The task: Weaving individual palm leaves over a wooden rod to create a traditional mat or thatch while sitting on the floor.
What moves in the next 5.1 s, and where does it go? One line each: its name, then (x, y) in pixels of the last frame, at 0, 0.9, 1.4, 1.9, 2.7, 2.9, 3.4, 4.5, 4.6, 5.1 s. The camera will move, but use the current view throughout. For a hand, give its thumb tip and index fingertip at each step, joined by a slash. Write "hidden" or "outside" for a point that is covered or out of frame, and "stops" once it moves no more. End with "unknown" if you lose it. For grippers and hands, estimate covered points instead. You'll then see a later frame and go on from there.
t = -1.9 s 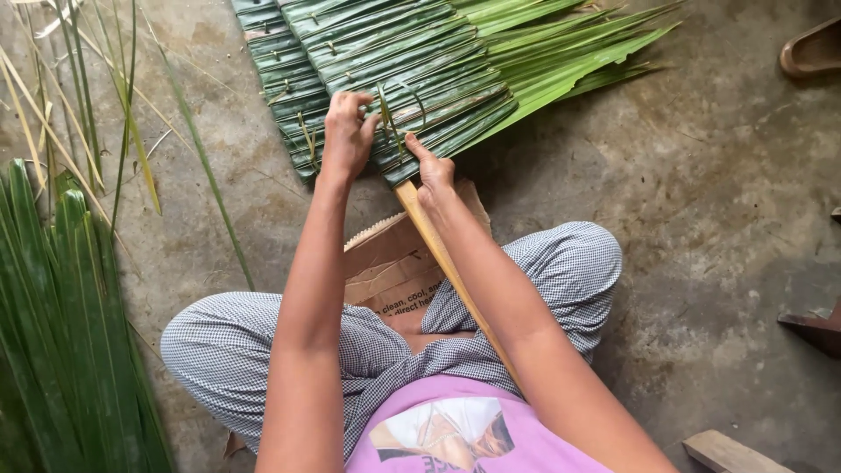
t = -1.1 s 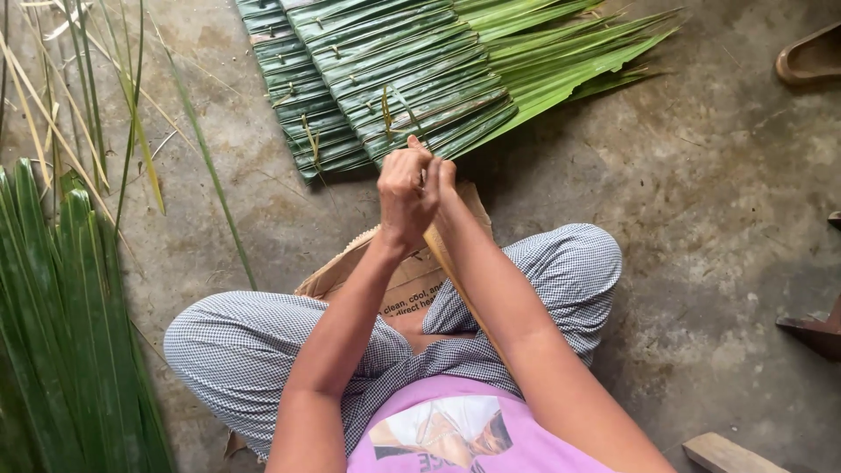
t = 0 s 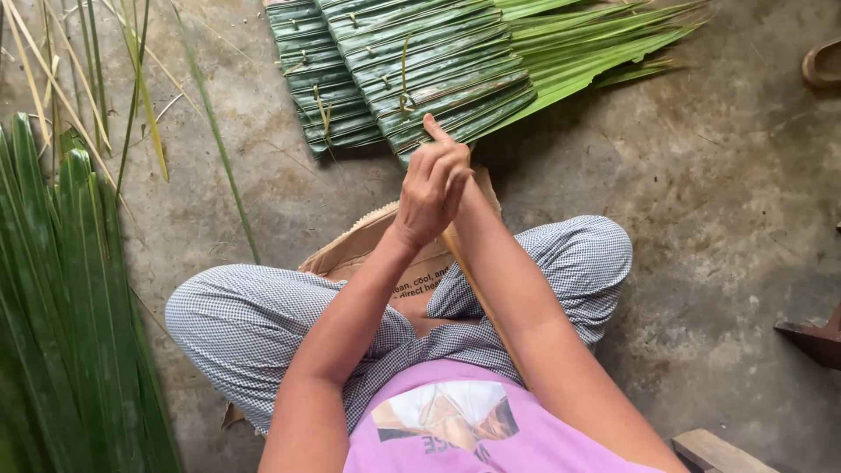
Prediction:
palm thatch panel on wooden rod: (427, 76) (426, 79) (426, 76) (428, 80) (436, 78) (430, 76) (420, 74) (421, 58) stops
thin green stitching strip: hidden (492, 70) (494, 87) (502, 92) (469, 34) stops
left hand: (470, 170)/(464, 151) (484, 195)/(495, 164) (476, 183)/(487, 183) (482, 194)/(494, 187) (427, 111)/(408, 114) (421, 114)/(405, 118) (312, 104)/(324, 120) (191, 145)/(201, 140) (187, 141)/(196, 136) (120, 286)/(105, 283)
right hand: (416, 146)/(418, 134) (411, 94)/(431, 123) (410, 103)/(433, 129) (414, 102)/(433, 127) (463, 106)/(468, 116) (456, 102)/(459, 118) (445, 139)/(440, 161) (437, 192)/(437, 210) (442, 190)/(435, 206) (489, 186)/(481, 181)

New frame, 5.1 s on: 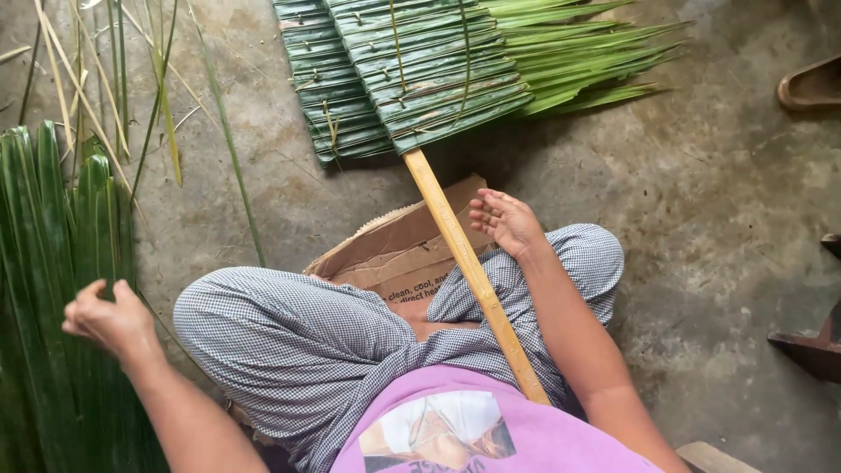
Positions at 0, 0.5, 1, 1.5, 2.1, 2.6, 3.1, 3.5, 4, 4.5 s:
long dark green palm leaf: hidden (108, 277) (126, 287) (122, 287) (121, 331) (121, 331) (120, 293) (87, 270) (111, 287) (121, 284)
left hand: (120, 286)/(106, 282) (128, 310)/(100, 306) (139, 305)/(106, 308) (122, 302)/(104, 305) (309, 180)/(298, 168) (141, 231)/(119, 219) (145, 296)/(116, 296) (120, 287)/(75, 281) (143, 302)/(102, 298) (151, 304)/(95, 290)
right hand: (489, 197)/(482, 192) (477, 199)/(470, 201) (476, 201)/(468, 201) (475, 196)/(467, 197) (472, 190)/(466, 200) (469, 202)/(466, 195) stops

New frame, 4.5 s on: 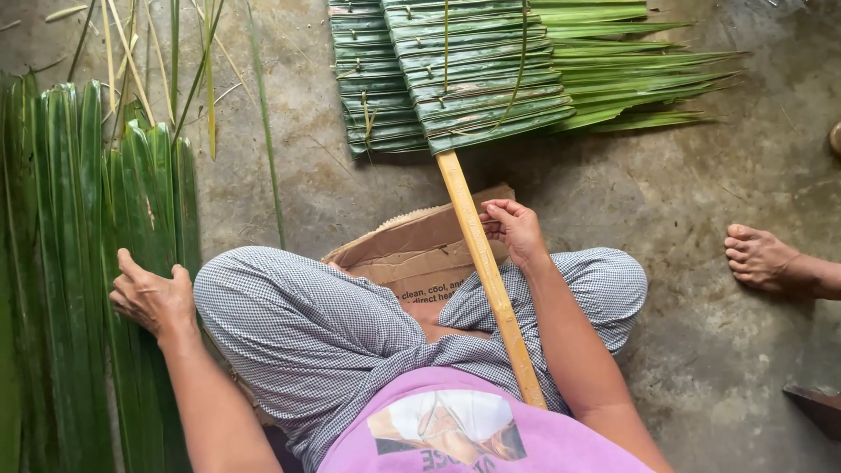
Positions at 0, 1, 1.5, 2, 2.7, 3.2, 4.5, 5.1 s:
long dark green palm leaf: (147, 250) (141, 253) (126, 199) (232, 150) (303, 85) (347, 61) (424, 230) (343, 212)
left hand: (172, 271)/(122, 251) (172, 270)/(128, 249) (154, 223)/(110, 198) (275, 115)/(242, 39) (286, 107)/(250, 39) (330, 90)/(306, 13) (302, 302)/(291, 224) (186, 215)/(163, 213)
right hand: (492, 207)/(486, 205) (492, 207)/(485, 204) (494, 206)/(487, 204) (505, 207)/(502, 196) (475, 266)/(515, 219) (448, 291)/(456, 242) (636, 169)/(613, 141) (503, 177)/(493, 158)

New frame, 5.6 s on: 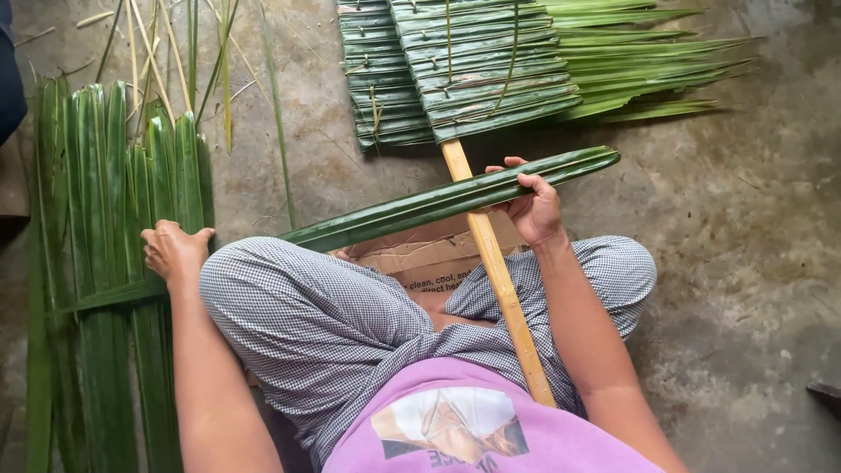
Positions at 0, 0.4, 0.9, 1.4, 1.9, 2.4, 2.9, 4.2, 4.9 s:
long dark green palm leaf: (361, 226) (359, 225) (335, 220) (331, 220) (353, 223) (335, 231) (317, 236) (335, 224) (329, 222)
long green palm leaf: (177, 210) (177, 214) (176, 125) (226, 96) (392, 188) (357, 200) (335, 206) (337, 184) (333, 198)
left hand: (210, 233)/(180, 236) (176, 237)/(180, 238) (158, 144)/(157, 125) (219, 54)/(217, 23) (497, 173)/(531, 152) (438, 196)/(445, 174) (429, 196)/(410, 175) (426, 176)/(414, 141) (426, 189)/(414, 159)
right hand: (523, 177)/(511, 157) (528, 170)/(514, 161) (518, 178)/(510, 162) (513, 176)/(506, 160) (530, 180)/(532, 147) (533, 168)/(532, 142) (540, 160)/(535, 141) (554, 156)/(546, 154) (549, 158)/(550, 157)

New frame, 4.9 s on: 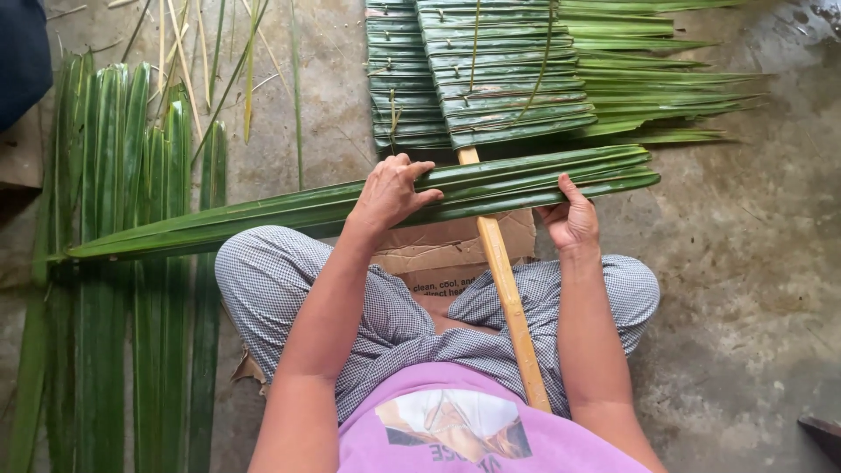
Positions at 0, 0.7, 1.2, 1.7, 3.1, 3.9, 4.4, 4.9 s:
left hand: (440, 196)/(431, 166) (437, 195)/(428, 167) (432, 192)/(426, 164) (427, 180)/(425, 156) (437, 188)/(431, 160) (440, 203)/(433, 165) stops
right hand: (564, 175)/(564, 174) (554, 172)/(557, 172) (549, 173)/(551, 169) (560, 169)/(557, 168) (552, 166)/(546, 175) (554, 165)/(549, 172) (557, 162)/(548, 169) (547, 167)/(545, 169)

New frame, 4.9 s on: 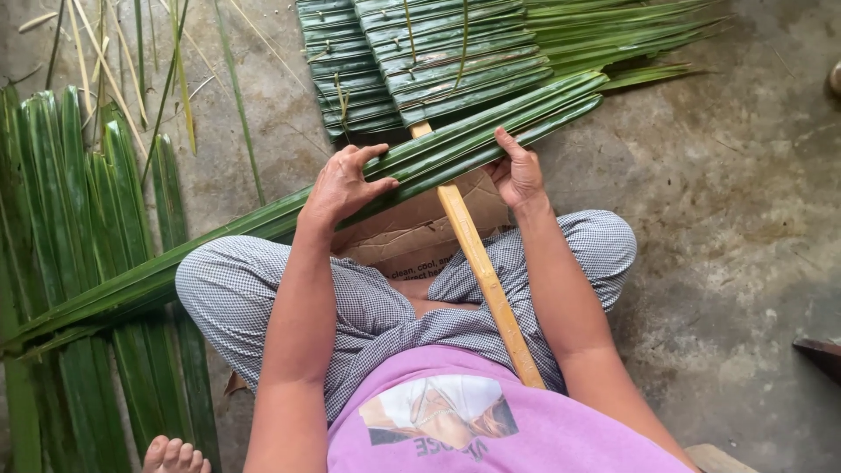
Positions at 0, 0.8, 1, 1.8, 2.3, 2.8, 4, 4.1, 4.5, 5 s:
right hand: (501, 129)/(500, 132) (494, 130)/(487, 141) (501, 125)/(496, 130) (498, 124)/(490, 133) (499, 128)/(493, 134) (494, 132)/(490, 136) (489, 134)/(486, 139) stops

